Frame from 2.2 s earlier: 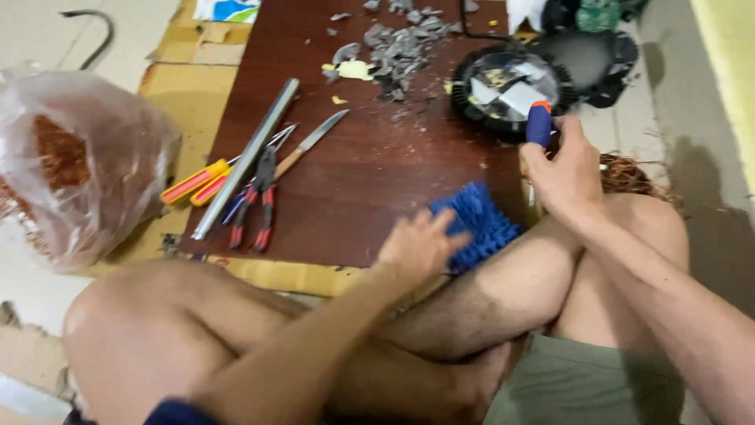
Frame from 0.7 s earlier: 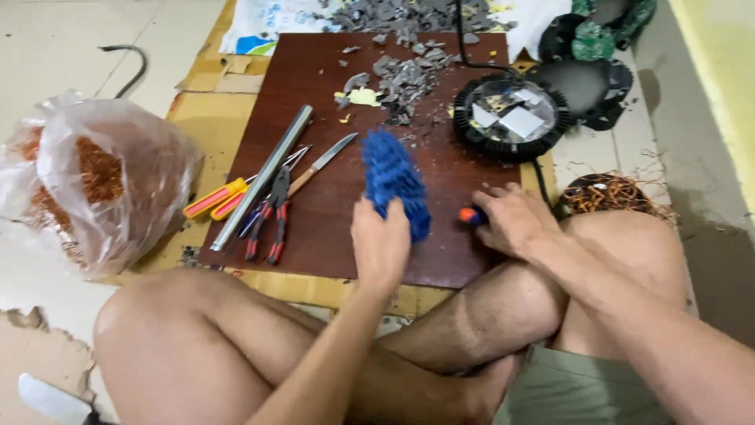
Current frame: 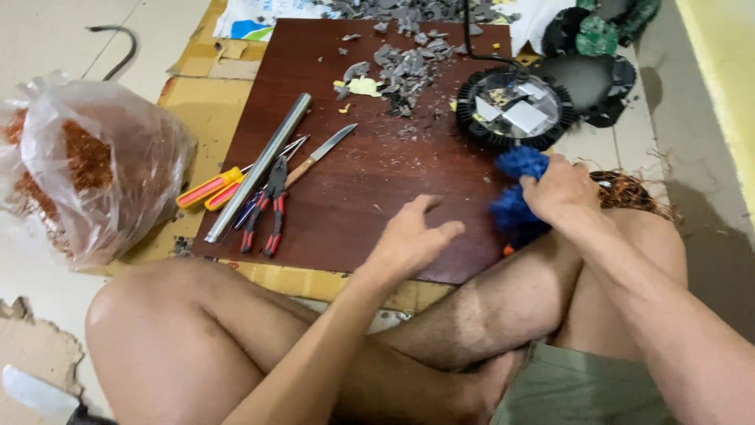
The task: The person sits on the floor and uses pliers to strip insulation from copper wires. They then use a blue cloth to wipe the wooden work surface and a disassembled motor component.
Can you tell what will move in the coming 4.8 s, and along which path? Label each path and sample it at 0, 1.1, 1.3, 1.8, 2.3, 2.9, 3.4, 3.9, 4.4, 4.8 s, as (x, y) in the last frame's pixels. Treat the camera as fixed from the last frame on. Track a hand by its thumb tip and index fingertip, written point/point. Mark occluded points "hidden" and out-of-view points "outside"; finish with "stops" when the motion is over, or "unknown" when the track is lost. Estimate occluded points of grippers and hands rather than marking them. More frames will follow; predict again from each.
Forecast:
blue microfiber cloth: (519, 195) (420, 124) stops
left hand: (462, 227)/(441, 201) (314, 270)/(309, 272) (365, 285)/(360, 294) (371, 289)/(364, 293) (359, 307)/(356, 311) (376, 302)/(376, 307) (386, 305)/(378, 310) (377, 297)/(380, 304) (356, 243)/(350, 243) (359, 265)/(360, 281)
right hand: (528, 177)/(550, 171) (408, 196)/(421, 147) (421, 286)/(423, 297) (403, 294)/(398, 298) (430, 283)/(430, 295) (397, 286)/(384, 293) (406, 265)/(396, 263) (408, 265)/(396, 262) (404, 277)/(402, 265) (401, 284)/(398, 286)

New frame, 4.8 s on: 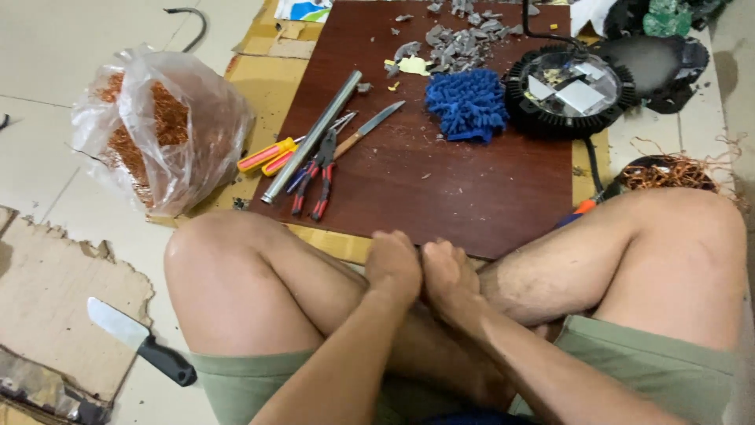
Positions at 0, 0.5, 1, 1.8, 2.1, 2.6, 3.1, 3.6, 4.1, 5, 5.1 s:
blue microfiber cloth: (466, 103) (466, 103) (466, 103) (394, 187) (427, 63) (472, 187) (450, 29) (700, 64) (713, 112) stops
round black finned motor housing: (570, 90) (570, 90) (570, 90) (570, 90) (570, 90) (570, 90) (570, 90) (570, 90) (571, 86) (514, 185) (514, 185)
left hand: (397, 233)/(396, 249) (413, 250)/(407, 253) (397, 181)/(395, 173) (374, 209)/(360, 187) (376, 213)/(363, 188) (384, 208)/(361, 187) (391, 209)/(358, 180) (386, 214)/(361, 182) (393, 229)/(366, 198) stops
right hand: (436, 255)/(433, 259) (434, 251)/(434, 262) (425, 169)/(424, 163) (427, 196)/(403, 195) (452, 66)/(438, 50) (449, 215)/(480, 188) (465, 45)/(466, 20) (751, 20)/(711, 60) (560, 109)/(562, 133) (673, 87)/(679, 123) (654, 126)/(672, 134)

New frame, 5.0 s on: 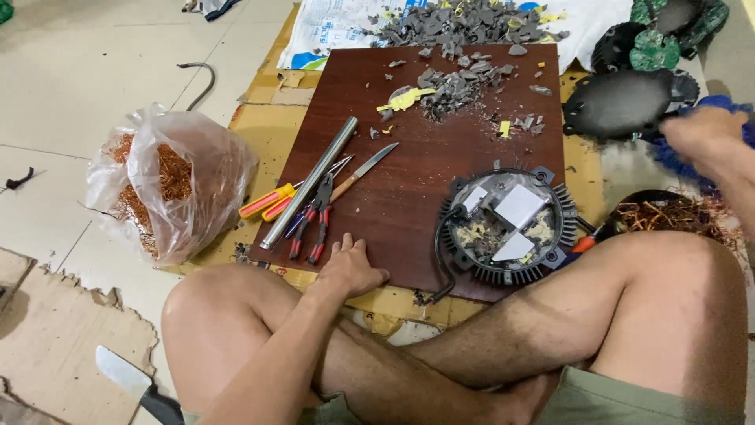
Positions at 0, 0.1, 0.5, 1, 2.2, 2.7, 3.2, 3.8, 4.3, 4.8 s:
blue microfiber cloth: (705, 144) (710, 136) (691, 117) (557, 133) stops
thin blue-handled screwdriver: (296, 223) (296, 223) (296, 223) (296, 223) hidden hidden hidden (446, 289) (460, 290) (468, 266)
red and black pliers: (315, 217) (315, 217) (315, 217) (315, 217) (328, 218) (332, 230) (330, 241) stops
left hand: (387, 275)/(360, 242) (389, 276)/(361, 243) (390, 275)/(362, 243) (388, 273)/(362, 248) (310, 224)/(299, 222) (321, 223)/(303, 228) (417, 270)/(420, 271) (434, 312)/(444, 304) (466, 322)/(474, 304) (474, 297)/(479, 293)
right hand: (667, 119)/(676, 155) (653, 155)/(673, 162) (676, 91)/(683, 104) (515, 211)/(554, 185) (513, 206)/(552, 204) (508, 205)/(545, 198) (511, 207)/(551, 197) (512, 212)/(547, 199) (509, 207)/(549, 195) (513, 201)/(572, 190)

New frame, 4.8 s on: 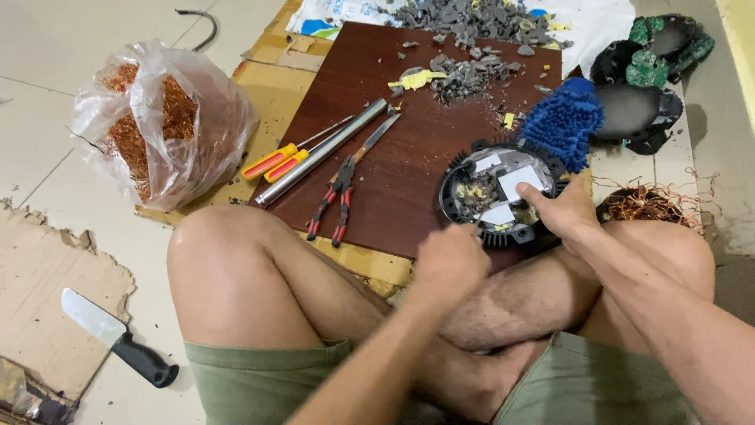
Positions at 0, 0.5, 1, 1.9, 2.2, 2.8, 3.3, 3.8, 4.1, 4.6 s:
thin blue-handled screwdriver: (478, 229) (468, 230) (484, 224) (470, 216) (488, 215) (472, 215) (473, 221) (469, 218) (489, 223) (472, 220)
left hand: (482, 257)/(484, 256) (465, 243)/(471, 234) (491, 244)/(488, 230) (461, 219)/(456, 213) (491, 228)/(487, 222) (465, 234)/(474, 227) (467, 243)/(471, 233) (465, 238)/(473, 228) (491, 245)/(491, 237) (452, 228)/(460, 224)
right hand: (521, 177)/(572, 176) (517, 181)/(560, 181) (516, 174)/(566, 169) (518, 187)/(557, 184) (513, 182)/(563, 179) (508, 181)/(553, 179) (487, 170)/(548, 153) (494, 189)/(548, 154) (500, 188)/(556, 159) (504, 190)/(563, 160)

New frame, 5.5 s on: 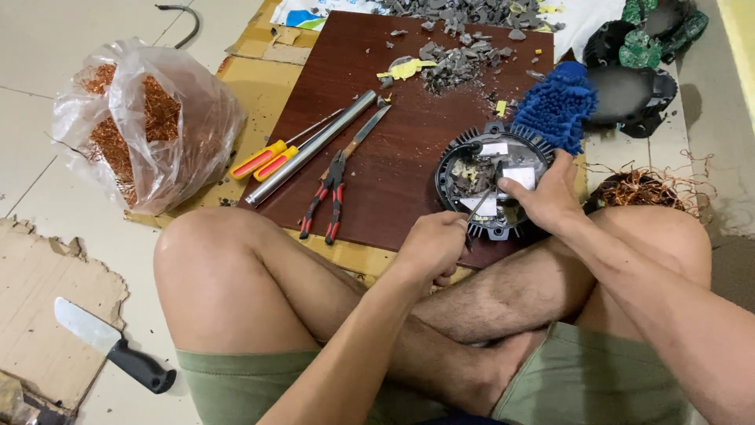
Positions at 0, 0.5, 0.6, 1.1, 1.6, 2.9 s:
thin blue-handled screwdriver: (475, 209) (476, 204) (480, 198) (463, 194) (468, 195) (477, 209)
left hand: (457, 221)/(463, 216) (462, 213)/(464, 213) (475, 221)/(475, 219) (449, 204)/(454, 203) (458, 204)/(464, 202) (475, 223)/(478, 216)
right hand: (500, 180)/(556, 150) (502, 182)/(554, 152) (500, 183)/(553, 152) (500, 183)/(555, 153) (499, 181)/(557, 151) (514, 156)/(527, 162)

